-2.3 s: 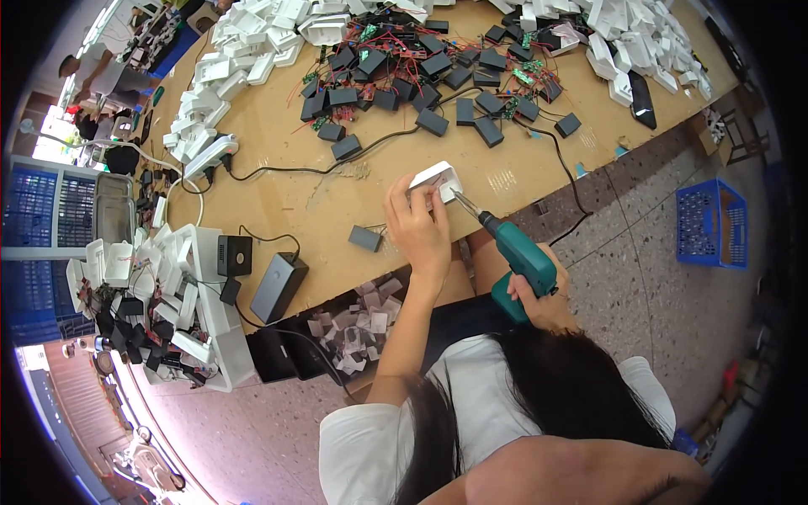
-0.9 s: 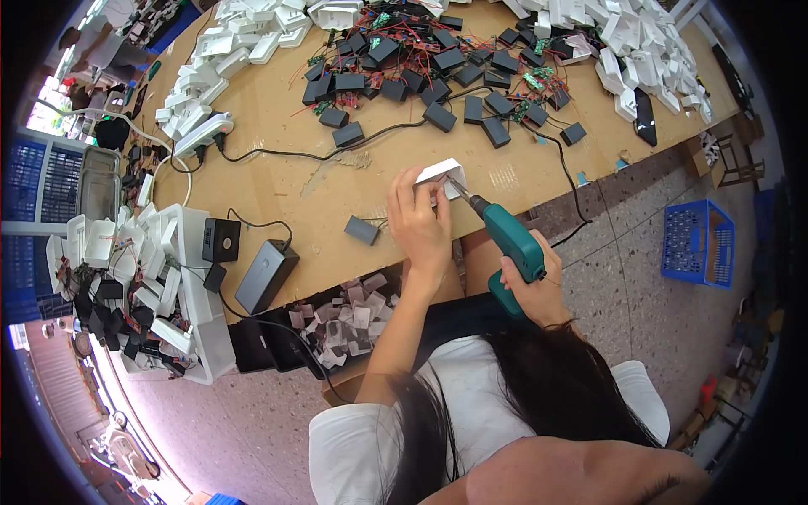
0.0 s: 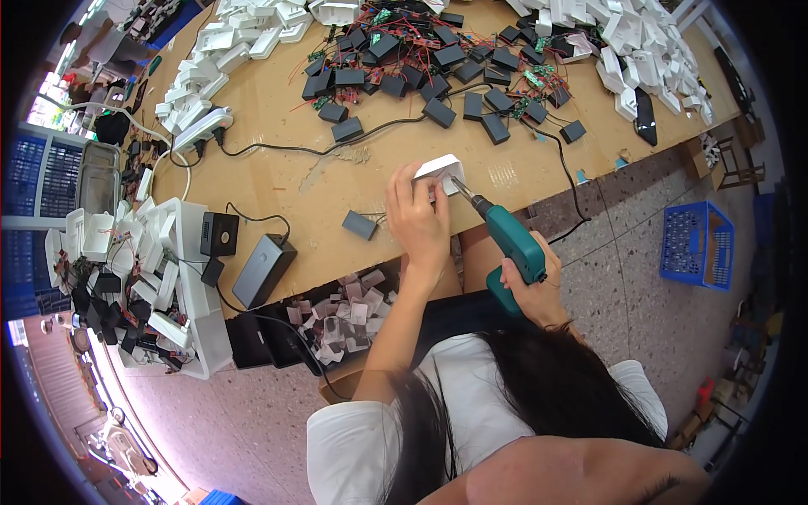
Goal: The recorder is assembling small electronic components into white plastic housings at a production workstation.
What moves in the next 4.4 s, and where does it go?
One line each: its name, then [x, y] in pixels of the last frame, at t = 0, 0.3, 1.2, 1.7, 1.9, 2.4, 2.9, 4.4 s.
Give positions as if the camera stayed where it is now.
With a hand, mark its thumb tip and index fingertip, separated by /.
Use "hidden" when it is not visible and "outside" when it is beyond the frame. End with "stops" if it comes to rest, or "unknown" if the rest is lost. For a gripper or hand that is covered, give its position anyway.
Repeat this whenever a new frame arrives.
teal soldering gun: [513, 241] [514, 240] [518, 238] [522, 240] [543, 244] [591, 271] [555, 351] [611, 83]
white plastic housing: [439, 175] [442, 175] [446, 176] [447, 176] [451, 178] [464, 198] [397, 315] hidden
black wired module: [359, 225] [359, 225] [359, 225] [359, 225] [359, 225] [373, 242] [346, 305] hidden
left hand: [436, 187]/[432, 186] [438, 187]/[434, 185] [441, 187]/[439, 187] [442, 187]/[439, 186] [446, 188]/[442, 187] [462, 209]/[456, 206] [396, 335]/[375, 310] outside

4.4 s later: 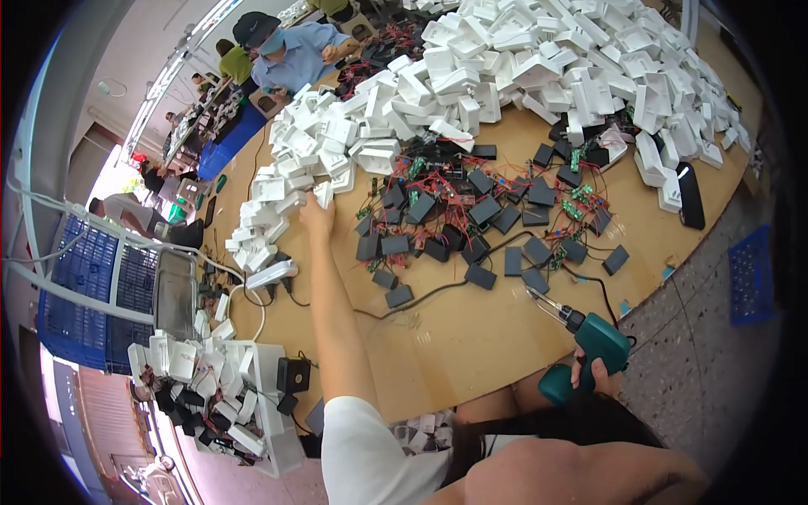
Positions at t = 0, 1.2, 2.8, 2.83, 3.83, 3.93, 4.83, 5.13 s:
teal soldering gun: [601, 342] [627, 460] outside outside outside outside outside outside
white plastic housing: [323, 194] [482, 355] stops
black wired module: hidden hidden [443, 503] [440, 504] outside outside [425, 504] outside
left hand: [329, 199]/[309, 195] [332, 309]/[319, 299] outside outside outside outside outside outside
right hand: [594, 360]/[582, 348] [615, 478]/[605, 464] outside outside outside outside outside outside

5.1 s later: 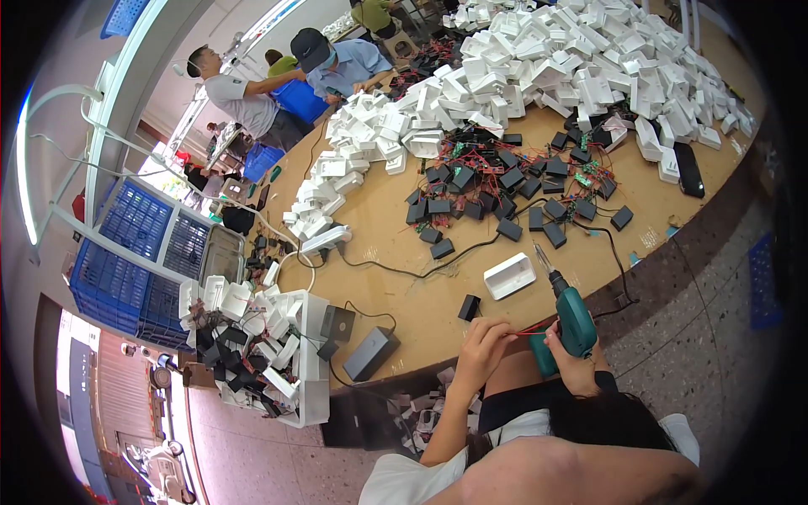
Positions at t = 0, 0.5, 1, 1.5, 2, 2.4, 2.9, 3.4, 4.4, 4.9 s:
teal soldering gun: [576, 319] [574, 326] [583, 321] [589, 302] [581, 302] [574, 293] [560, 283] [552, 280] stops
black wired module: [470, 308] [467, 313] [473, 318] [451, 324] [466, 314] [468, 309] stops
left hand: [511, 336]/[509, 328] [499, 338]/[499, 332] [492, 339]/[498, 326] [497, 300]/[501, 289] [514, 281]/[513, 278] [513, 269]/[510, 268] [509, 262]/[505, 260] stops
right hand: [549, 334]/[556, 323] [547, 341]/[556, 327] [557, 335]/[562, 325] [564, 316]/[567, 307] [567, 315]/[574, 303] [564, 312]/[570, 295] [552, 299]/[559, 286] [544, 294]/[551, 282] stops

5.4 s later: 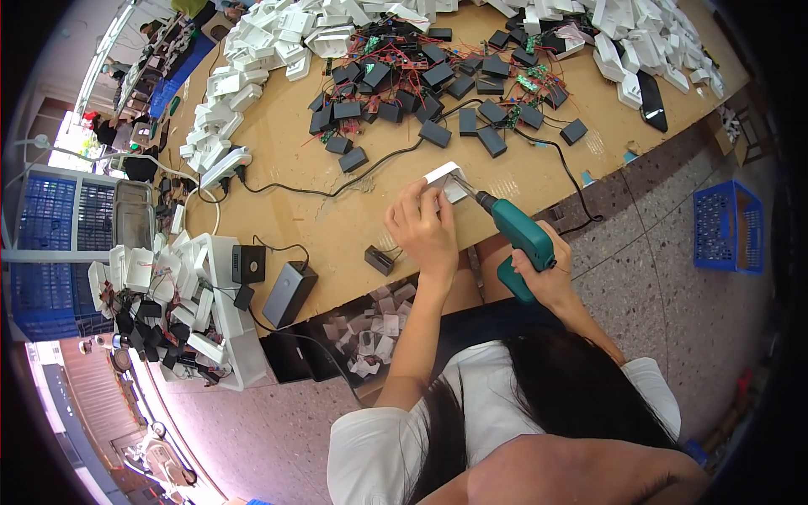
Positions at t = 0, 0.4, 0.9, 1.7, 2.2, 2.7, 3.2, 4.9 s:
teal soldering gun: [523, 231] [541, 240] [580, 260] [594, 273] [586, 249] [542, 229] [529, 219] [523, 227]
white plastic housing: [443, 184] [447, 186] [458, 192] [458, 192] [458, 192] [452, 181] [451, 178] hidden
left hand: [439, 196]/[436, 192] [443, 197]/[438, 194] [453, 236]/[459, 225] [493, 259]/[487, 251] [484, 213]/[483, 209] [466, 187]/[462, 188] [460, 183]/[458, 183] unknown
right hand: [514, 247]/[520, 240] [527, 260]/[533, 250] [566, 278]/[564, 268] [583, 289]/[581, 282] [574, 266]/[573, 261] [532, 250]/[539, 232] [524, 235]/[529, 224] [517, 243]/[523, 236]

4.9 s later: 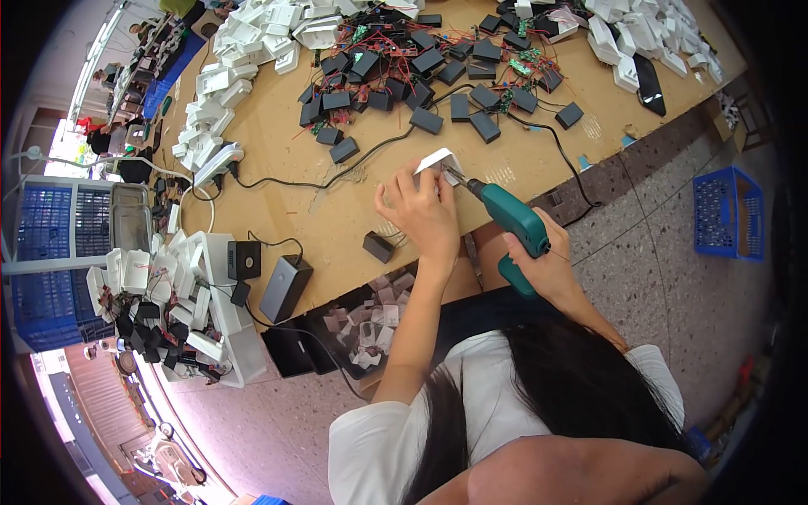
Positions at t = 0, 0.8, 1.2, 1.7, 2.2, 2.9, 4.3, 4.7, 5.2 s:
teal soldering gun: [513, 216] [552, 234] [552, 304] [488, 359] [519, 253] [590, 127] [683, 232] [700, 198] [686, 271]
white plastic housing: hidden [441, 175] [398, 223] [362, 367] hidden hidden hidden hidden hidden
white plastic housing: hidden hidden hidden hidden hidden [299, 45] [425, 166] stops
right hand: [506, 234]/[513, 226] [534, 257]/[538, 249] [531, 325]/[525, 301] [477, 377]/[475, 346] [504, 278]/[494, 255] [576, 145]/[557, 135] [682, 255]/[658, 230] [696, 216]/[675, 198] [667, 301]/[656, 280]

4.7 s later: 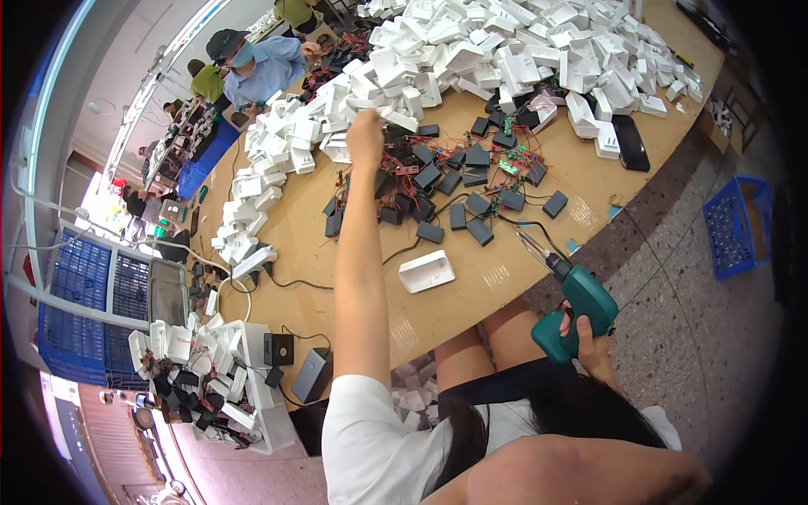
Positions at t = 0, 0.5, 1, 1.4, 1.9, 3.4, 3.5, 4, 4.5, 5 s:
teal soldering gun: [588, 297] [563, 359] [495, 390] [471, 373] [471, 390] [432, 364] [432, 361] [406, 342] [402, 341] [397, 342]
black wired module: hidden [313, 343] [368, 390] [359, 375] [369, 378] [345, 351] [346, 349] [340, 345] stops
left hand: [376, 124]/[374, 126] [319, 289]/[322, 291] [403, 355]/[400, 355] [389, 340]/[385, 339] [426, 393]/[419, 393] [374, 314]/[370, 314] [376, 313]/[372, 313] [369, 308]/[364, 308] stops
right hand: [577, 315]/[567, 301] [542, 383]/[537, 368] [481, 407]/[479, 398] [459, 388]/[460, 380] [442, 403]/[459, 385] [423, 381]/[431, 367] [421, 378]/[430, 365] [398, 355]/[406, 346] [396, 352]/[402, 346] [392, 351]/[398, 346]

